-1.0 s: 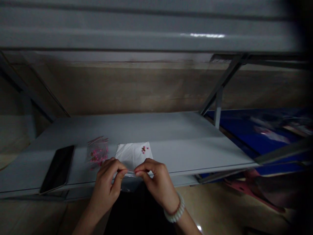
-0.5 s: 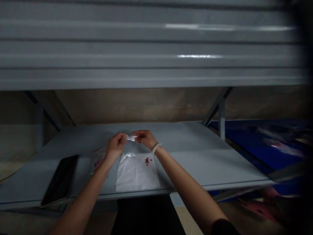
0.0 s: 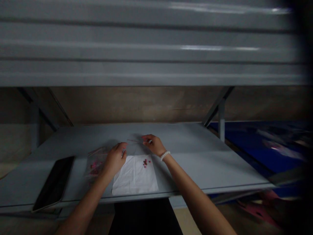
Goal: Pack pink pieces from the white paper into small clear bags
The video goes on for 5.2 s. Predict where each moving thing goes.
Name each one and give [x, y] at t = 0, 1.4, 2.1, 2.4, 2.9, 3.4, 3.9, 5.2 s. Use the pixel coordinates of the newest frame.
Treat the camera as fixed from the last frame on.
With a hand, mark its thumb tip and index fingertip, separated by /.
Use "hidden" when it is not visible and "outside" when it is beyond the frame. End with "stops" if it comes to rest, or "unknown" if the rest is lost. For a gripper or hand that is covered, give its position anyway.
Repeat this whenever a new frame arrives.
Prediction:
small clear zip bag with pink beads: hidden [98, 166] [126, 188] [131, 203] [134, 217] [135, 228] outside [139, 220]
left hand: [124, 152]/[128, 146] [103, 164]/[99, 158] [113, 193]/[119, 195] [114, 203]/[122, 207] [137, 223]/[135, 213] [138, 222]/[141, 226] [130, 218]/[130, 230] [141, 226]/[141, 205]
right hand: [144, 143]/[142, 139] [115, 170]/[104, 163] [139, 175]/[134, 180] [143, 196]/[142, 195] [133, 212]/[139, 215] [134, 219]/[139, 221] [137, 229]/[138, 231] [140, 215]/[143, 204]

